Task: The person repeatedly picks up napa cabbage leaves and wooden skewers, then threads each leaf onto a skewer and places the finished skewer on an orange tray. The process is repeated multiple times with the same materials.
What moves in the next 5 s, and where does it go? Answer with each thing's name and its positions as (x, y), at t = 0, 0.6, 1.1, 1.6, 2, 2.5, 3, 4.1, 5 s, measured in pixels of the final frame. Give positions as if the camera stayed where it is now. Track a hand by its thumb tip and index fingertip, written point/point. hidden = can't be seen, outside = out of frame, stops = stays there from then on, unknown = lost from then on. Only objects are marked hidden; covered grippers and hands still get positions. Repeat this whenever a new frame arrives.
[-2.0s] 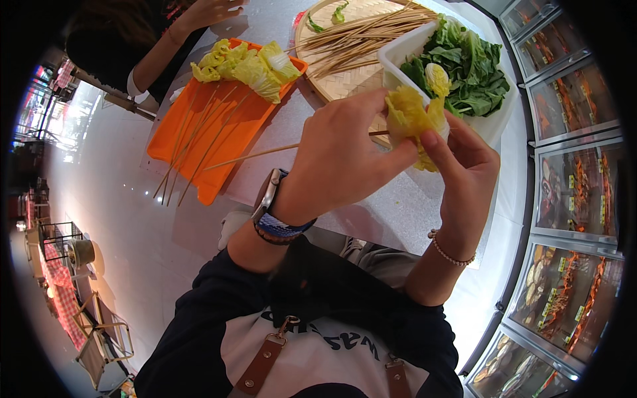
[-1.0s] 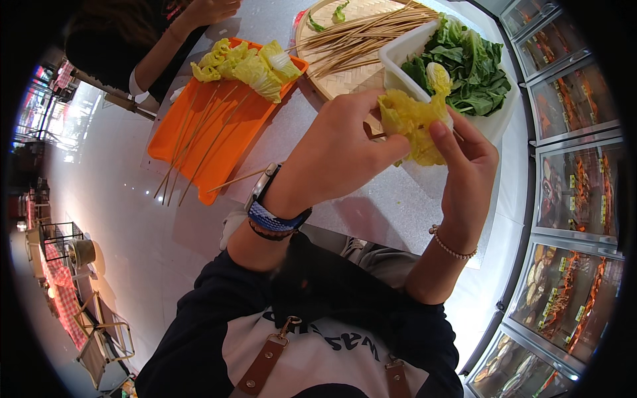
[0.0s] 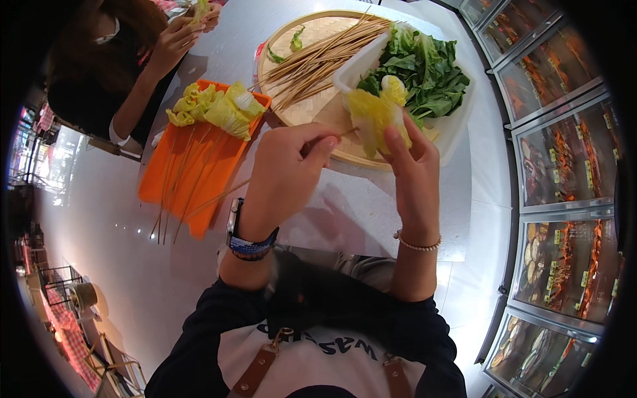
wooden skewer: (299, 154) (288, 87) (288, 87) (277, 85) (282, 86) stops
large napa cabbage leaf: (378, 120) (314, 50) (313, 49) (301, 47) (304, 48) (307, 49) (313, 47) stops
napa cabbage heart: (393, 89) (388, 92) (428, 41) (405, 27) (393, 11) (397, 27) (393, 72) hidden hidden
left hand: (329, 139)/(331, 138) (285, 99)/(289, 94) (283, 99)/(287, 90) (274, 95)/(278, 89) (278, 98)/(282, 93) (282, 98)/(285, 92) (283, 97)/(285, 89) (278, 98)/(280, 88) (279, 95)/(285, 87)
right hand: (394, 123)/(397, 105) (407, 99)/(381, 86) (439, 31)/(418, 36) (404, 29)/(393, 26) (394, 15)/(389, 14) (404, 34)/(398, 34) (391, 81)/(396, 75) (389, 90)/(394, 81) (393, 79)/(392, 67)

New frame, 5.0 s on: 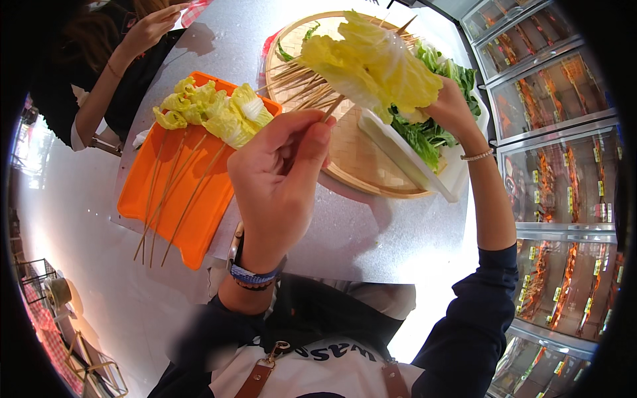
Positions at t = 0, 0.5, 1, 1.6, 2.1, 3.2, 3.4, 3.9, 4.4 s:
wooden skewer: (330, 110) (345, 117) (343, 115) (338, 113) (330, 110) (308, 103) stops
large napa cabbage leaf: (374, 68) (387, 76) (386, 74) (382, 70) (374, 63) (346, 53) (347, 51) (348, 51) (354, 56)
left hand: (323, 127)/(326, 114) (336, 133)/(335, 119) (336, 130)/(336, 117) (331, 130)/(333, 115) (324, 128)/(326, 112) (300, 125)/(300, 105) (303, 124)/(304, 105) stops
right hand: (414, 103)/(413, 90) (410, 105)/(409, 101) (420, 93)/(413, 74) (415, 96)/(410, 79) (417, 85)/(420, 85) (448, 91)/(453, 97) (445, 86)/(452, 99) (456, 83)/(446, 91) (449, 95)/(440, 94)

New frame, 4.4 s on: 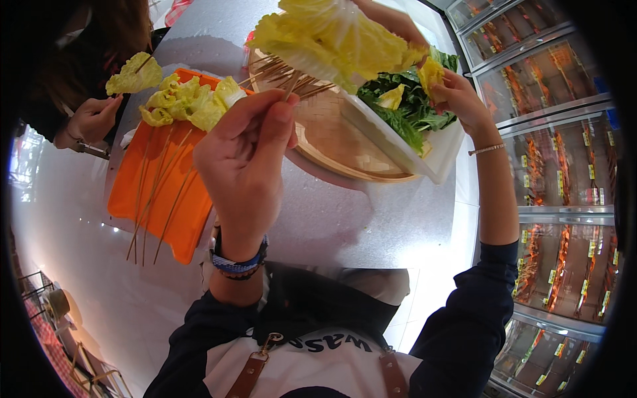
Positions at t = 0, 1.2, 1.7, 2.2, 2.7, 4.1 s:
wooden skewer: (291, 89) (314, 97) (302, 94) (333, 125) (350, 156) (328, 143)
large napa cabbage leaf: (330, 42) (350, 54) (335, 49) (370, 75) (403, 118) (368, 81)
medium napa cabbage leaf: (432, 78) hidden (439, 80) (395, 138) (374, 164) (382, 148)
left hand: (287, 109)/(287, 91) (300, 111)/(304, 102) (303, 113)/(300, 101) (355, 178)/(349, 143) (368, 188)/(367, 168) (367, 157)/(351, 149)
right hand: (431, 79)/(423, 80) (421, 81)/(411, 64) (432, 88)/(412, 81) (378, 148)/(378, 135) (378, 152)/(366, 139) (380, 156)/(376, 138)

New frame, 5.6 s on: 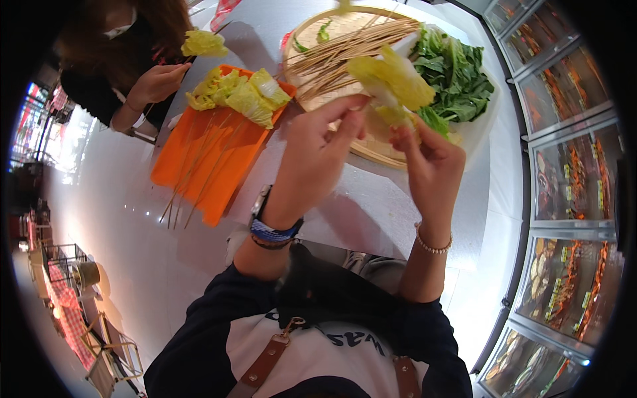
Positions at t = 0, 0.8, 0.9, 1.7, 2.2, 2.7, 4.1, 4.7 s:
wooden skewer: (360, 107) (344, 152) (342, 152) (344, 154) (335, 166) (338, 163) (335, 141) (334, 151)
large napa cabbage leaf: (392, 82) (411, 131) (410, 130) (408, 129) (414, 130) (414, 127) (391, 105) (399, 114)
medium napa cabbage leaf: (395, 117) (446, 104) (446, 103) (442, 102) (444, 104) (437, 102) (416, 89) (431, 105)
left hand: (362, 119)/(366, 113) (367, 145)/(376, 141) (367, 145)/(376, 141) (369, 146)/(378, 141) (373, 145)/(380, 138) (374, 142)/(383, 135) (364, 130)/(372, 125) (374, 136)/(373, 128)
right hand: (401, 130)/(403, 116) (452, 117)/(456, 99) (451, 116)/(456, 99) (445, 117)/(454, 100) (444, 119)/(450, 99) (442, 119)/(445, 100) (460, 127)/(450, 117) (439, 125)/(435, 91)

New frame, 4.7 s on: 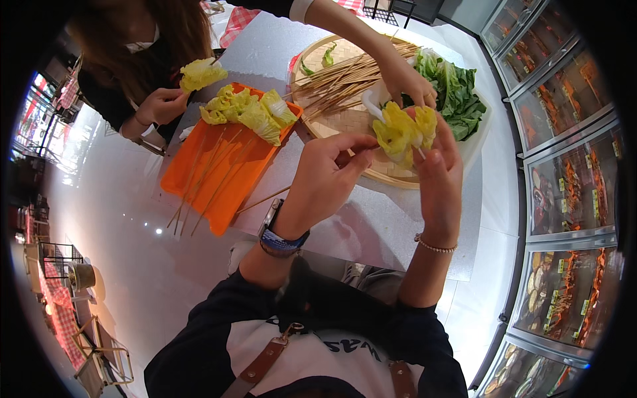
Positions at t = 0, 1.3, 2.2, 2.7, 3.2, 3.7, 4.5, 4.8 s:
wooden skewer: (336, 167) (193, 153) (209, 155) stops
large napa cabbage leaf: (395, 134) (218, 109) (223, 112) stops
napa cabbage heart: (406, 107) (406, 107) (406, 107) (406, 107) (406, 107) (409, 102) (436, 97) (439, 101)
medium napa cabbage leaf: (425, 126) (247, 89) (240, 98) stops
left hand: (373, 154)/(372, 147) (187, 158)/(191, 162) (189, 137)/(189, 131) (391, 182)/(401, 170) (388, 176)/(395, 168) (385, 163)/(391, 155) (377, 159)/(385, 152) (377, 158)/(385, 151)
right hand: (429, 143)/(428, 113) (426, 140)/(415, 121) (495, 161)/(491, 157) (489, 160)/(488, 150) (432, 158)/(437, 158) (407, 111)/(419, 107) (431, 96)/(422, 95) (431, 106)/(428, 107)

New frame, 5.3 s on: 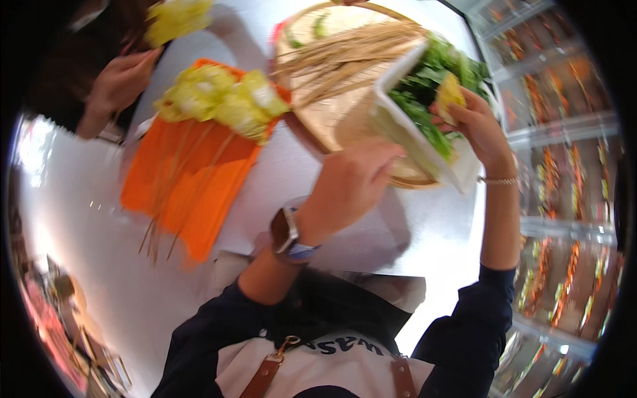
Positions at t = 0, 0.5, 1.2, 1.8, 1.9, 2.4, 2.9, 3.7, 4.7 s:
napa cabbage heart: (450, 97) (395, 127) (439, 80) (418, 106) stops
small napa cabbage leaf: hidden hidden (367, 121) (394, 145) (399, 151) (390, 154) (373, 151) (377, 169) hidden
left hand: (393, 163)/(398, 154) (390, 145)/(376, 115) (357, 125)/(359, 112) (379, 152)/(373, 133) (374, 178)/(386, 141) (372, 173)/(369, 161) (367, 164)/(359, 148) (370, 184)/(376, 159) (361, 198)/(364, 185)
right hand: (448, 101)/(438, 93) (394, 141)/(383, 126) (435, 92)/(430, 73) (388, 148)/(378, 140) (395, 147)/(383, 141) (388, 162)/(373, 144) (371, 169)/(360, 155) (385, 152)/(365, 148) (373, 187)/(351, 175)

